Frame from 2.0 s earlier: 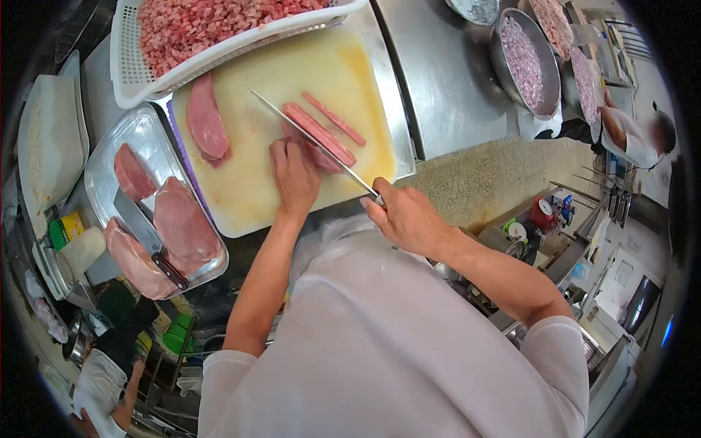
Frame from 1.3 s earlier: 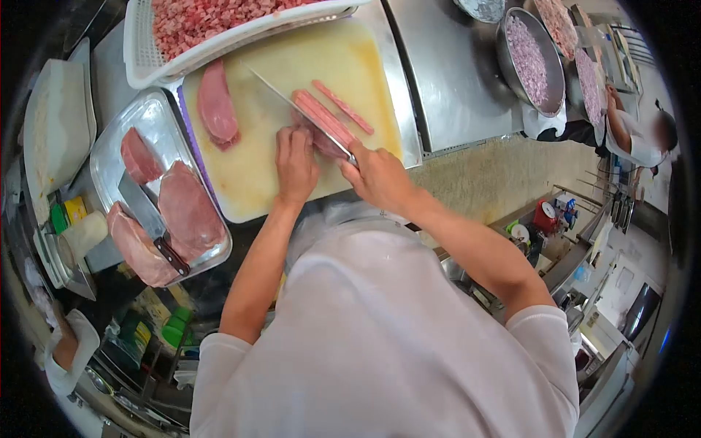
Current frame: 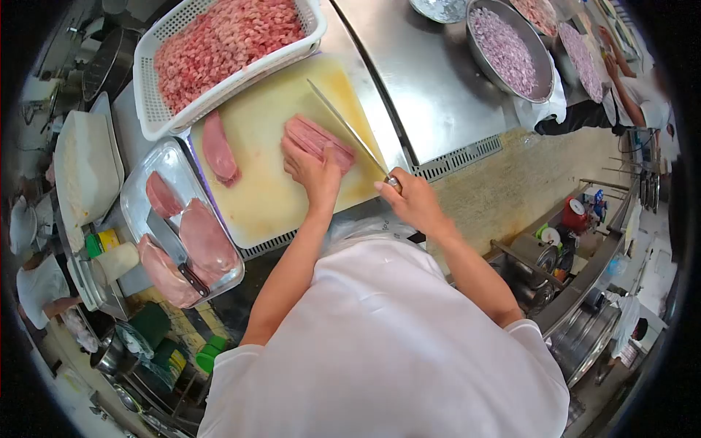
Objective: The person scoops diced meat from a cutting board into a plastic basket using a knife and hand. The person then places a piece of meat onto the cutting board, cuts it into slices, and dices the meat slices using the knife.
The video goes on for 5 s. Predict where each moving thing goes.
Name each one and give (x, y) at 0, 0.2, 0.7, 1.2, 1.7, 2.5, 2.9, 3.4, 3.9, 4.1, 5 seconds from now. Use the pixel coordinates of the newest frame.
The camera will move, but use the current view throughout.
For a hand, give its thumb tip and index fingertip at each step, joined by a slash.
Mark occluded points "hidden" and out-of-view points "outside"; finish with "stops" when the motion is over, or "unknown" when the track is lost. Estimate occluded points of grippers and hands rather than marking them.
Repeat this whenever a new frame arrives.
long kitchen knife: (353, 131) (362, 130) (373, 112) (328, 149) (325, 148) (297, 124) (288, 128) (286, 127) (295, 138) (283, 129) (289, 134)
raw meat strips: (319, 143) (325, 129) (318, 123) (298, 153) (295, 158) stops
left hand: (329, 147)/(281, 139) (346, 138)/(295, 123) (342, 142)/(308, 103) (300, 173)/(274, 141) (306, 171)/(272, 142) (295, 149)/(291, 139) (300, 148)/(290, 139) (298, 148)/(290, 140) (295, 153)/(285, 144) stops
right hand: (381, 184)/(392, 185) (386, 178)/(390, 177) (398, 155)/(398, 160) (362, 187)/(370, 178) (360, 188)/(371, 177) (333, 165)/(345, 162) (322, 164)/(334, 160) (321, 167)/(334, 167) (331, 174)/(346, 172) (313, 162)/(325, 161) (307, 176)/(319, 176)

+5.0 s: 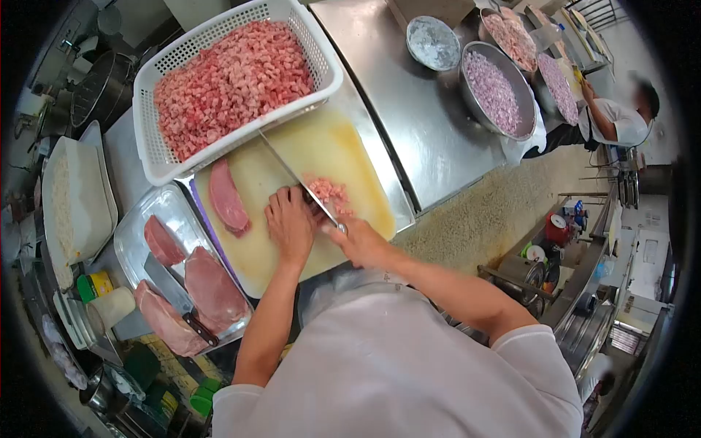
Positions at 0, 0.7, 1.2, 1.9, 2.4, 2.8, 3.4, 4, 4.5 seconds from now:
long kitchen knife: (306, 186) (311, 194) (312, 193) (302, 197) (326, 205) (284, 191) (289, 190) (308, 211) (314, 211)
raw meat strips: (310, 210) (306, 213) (306, 213) (303, 212) (303, 220) (299, 215) (302, 220) stops
left hand: (306, 203)/(298, 192) (300, 202)/(292, 199) (306, 204)/(291, 196) (306, 205)/(294, 196) (296, 208)/(291, 202) (293, 207)/(287, 199) (294, 208)/(289, 200) (295, 208)/(290, 197) (285, 206)/(282, 201)
right hand: (327, 228)/(335, 227) (347, 231)/(359, 237) (343, 231)/(352, 229) (323, 245)/(328, 245) (359, 247)/(364, 243) (314, 225)/(322, 218) (323, 231)/(331, 226) (326, 256)/(334, 258) (340, 249)/(343, 240)

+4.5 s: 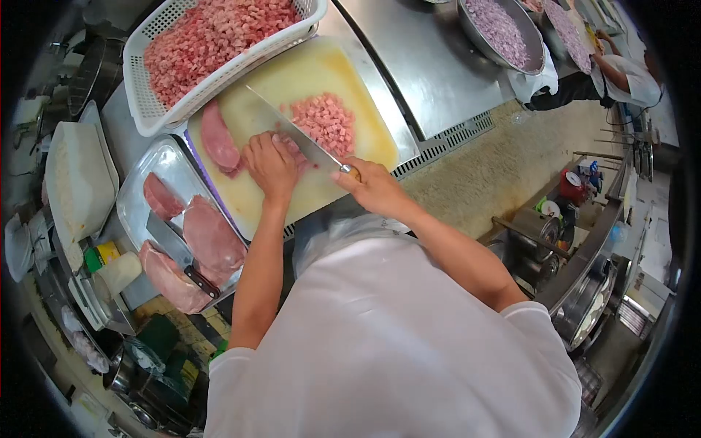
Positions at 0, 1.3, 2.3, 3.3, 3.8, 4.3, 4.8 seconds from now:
long kitchen knife: (305, 139) (293, 129) (316, 128) (286, 120) (290, 126) (304, 129) (302, 133)
raw meat strips: (292, 154) (309, 157) (305, 148) (298, 141) (298, 146) (297, 148) (309, 157)
left hand: (276, 138)/(273, 134) (297, 147)/(294, 142) (317, 151)/(277, 129) (292, 132)/(282, 124) (289, 136)/(281, 124) (283, 132)/(278, 130) (299, 142)/(294, 136)
right hand: (333, 176)/(339, 170) (333, 164)/(342, 164) (364, 171)/(368, 166) (322, 151)/(332, 153) (324, 165)/(337, 171) (339, 167)/(351, 175) (339, 166)/(350, 171)

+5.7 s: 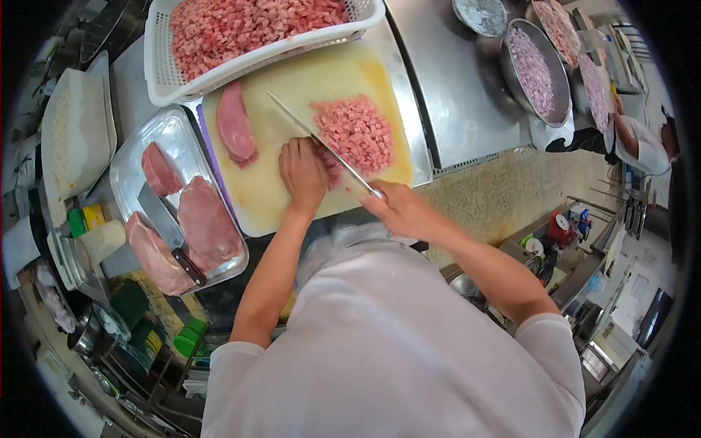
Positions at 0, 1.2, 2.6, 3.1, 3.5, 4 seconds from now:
long kitchen knife: (328, 149) (337, 148) (323, 153) (318, 161) (303, 142) (291, 140)
raw meat strips: (328, 165) (329, 161) (316, 158) (312, 161) stops
left hand: (316, 151)/(312, 146) (338, 171)/(305, 142) (302, 151)/(301, 141) (299, 158)/(297, 148) (294, 152)/(294, 149) (298, 161)/(297, 154)
right hand: (361, 197)/(365, 192) (377, 206)/(377, 200) (353, 209)/(364, 207) (352, 214)/(363, 204) (328, 188)/(339, 181) (320, 187)/(331, 175)

